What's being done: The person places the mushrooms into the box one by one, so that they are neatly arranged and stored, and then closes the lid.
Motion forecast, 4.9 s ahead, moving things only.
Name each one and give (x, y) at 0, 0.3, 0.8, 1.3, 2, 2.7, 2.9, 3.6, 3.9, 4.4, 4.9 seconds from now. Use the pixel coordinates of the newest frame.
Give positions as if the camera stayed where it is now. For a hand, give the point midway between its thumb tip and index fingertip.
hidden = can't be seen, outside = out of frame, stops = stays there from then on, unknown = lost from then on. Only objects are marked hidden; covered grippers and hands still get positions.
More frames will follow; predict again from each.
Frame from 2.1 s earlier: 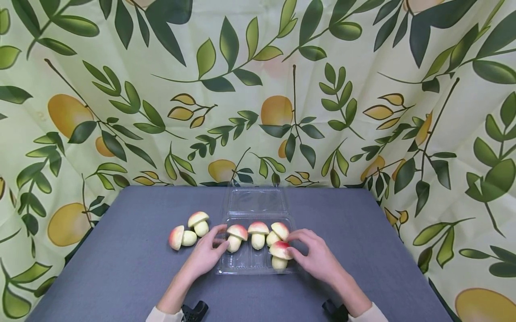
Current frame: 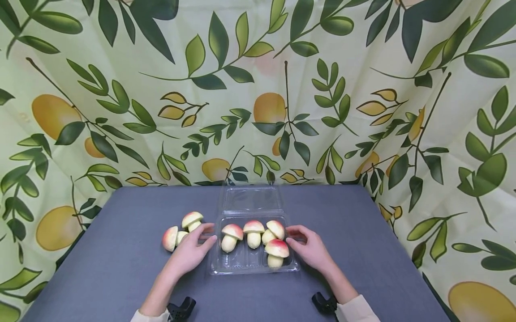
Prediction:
red-capped toy mushroom: (174, 239) (174, 239) (174, 239) (174, 239) (176, 239) (179, 239) (180, 238) (193, 235) (199, 234) (212, 236) (227, 237)
left hand: (216, 233) (208, 230) (187, 227) (174, 228) (175, 236) (180, 233) (183, 232) (196, 229) (203, 230) (216, 232) (233, 233)

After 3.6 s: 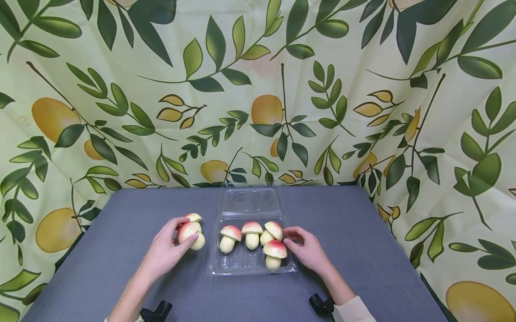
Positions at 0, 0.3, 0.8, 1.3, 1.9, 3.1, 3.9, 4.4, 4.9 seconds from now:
red-capped toy mushroom: (191, 236) (197, 235) (209, 237) (225, 238) (241, 248) (256, 255) stops
left hand: (194, 230) (201, 231) (214, 233) (230, 234) (250, 246) (263, 255) (256, 249) (247, 246) (232, 239)

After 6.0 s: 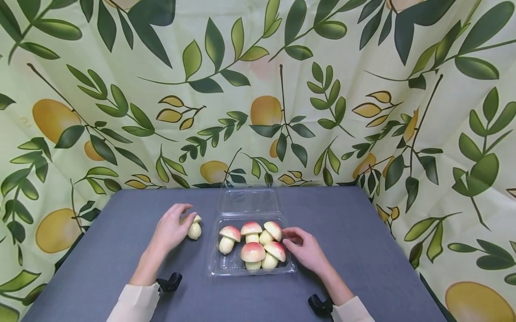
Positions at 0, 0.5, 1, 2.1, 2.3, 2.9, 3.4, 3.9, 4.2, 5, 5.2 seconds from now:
red-capped toy mushroom: (193, 227) (192, 226) (195, 228) (197, 232) (196, 232) (204, 232) (217, 240) (230, 249) (231, 252) (231, 259) (230, 260)
left hand: (194, 212) (193, 218) (197, 220) (203, 224) (201, 224) (209, 226) (223, 234) (238, 246) (238, 250) (234, 249) (232, 245)

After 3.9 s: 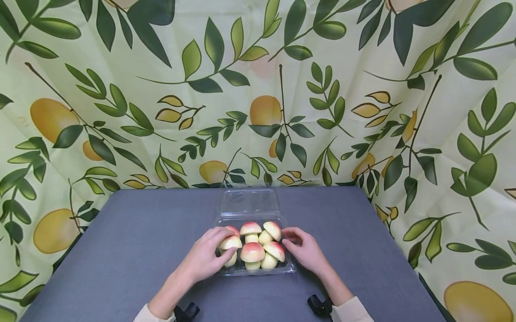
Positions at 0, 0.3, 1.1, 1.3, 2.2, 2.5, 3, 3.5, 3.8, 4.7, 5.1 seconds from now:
left hand: (238, 246) (237, 250) (234, 250) (232, 245) (216, 217) (216, 211) (217, 210) (218, 210) (219, 210) (218, 198) (216, 194)
right hand: (284, 239) (284, 239) (284, 239) (285, 236) (290, 217) (289, 211) (286, 208) (284, 210) (285, 210) (289, 197) (292, 191)

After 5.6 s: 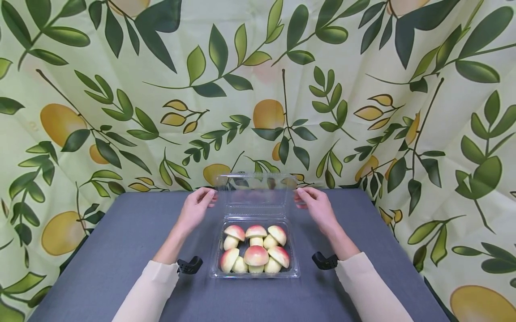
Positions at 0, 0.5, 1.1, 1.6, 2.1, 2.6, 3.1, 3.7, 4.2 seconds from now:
clear plastic box with hinged lid: (256, 230) (255, 235) (256, 243) (256, 246) (256, 247) (257, 245) stops
left hand: (215, 194) (213, 202) (216, 221) (220, 234) (221, 237) (221, 236) (222, 250) stops
right hand: (299, 192) (300, 203) (299, 221) (295, 232) (294, 237) (296, 237) (298, 253) stops

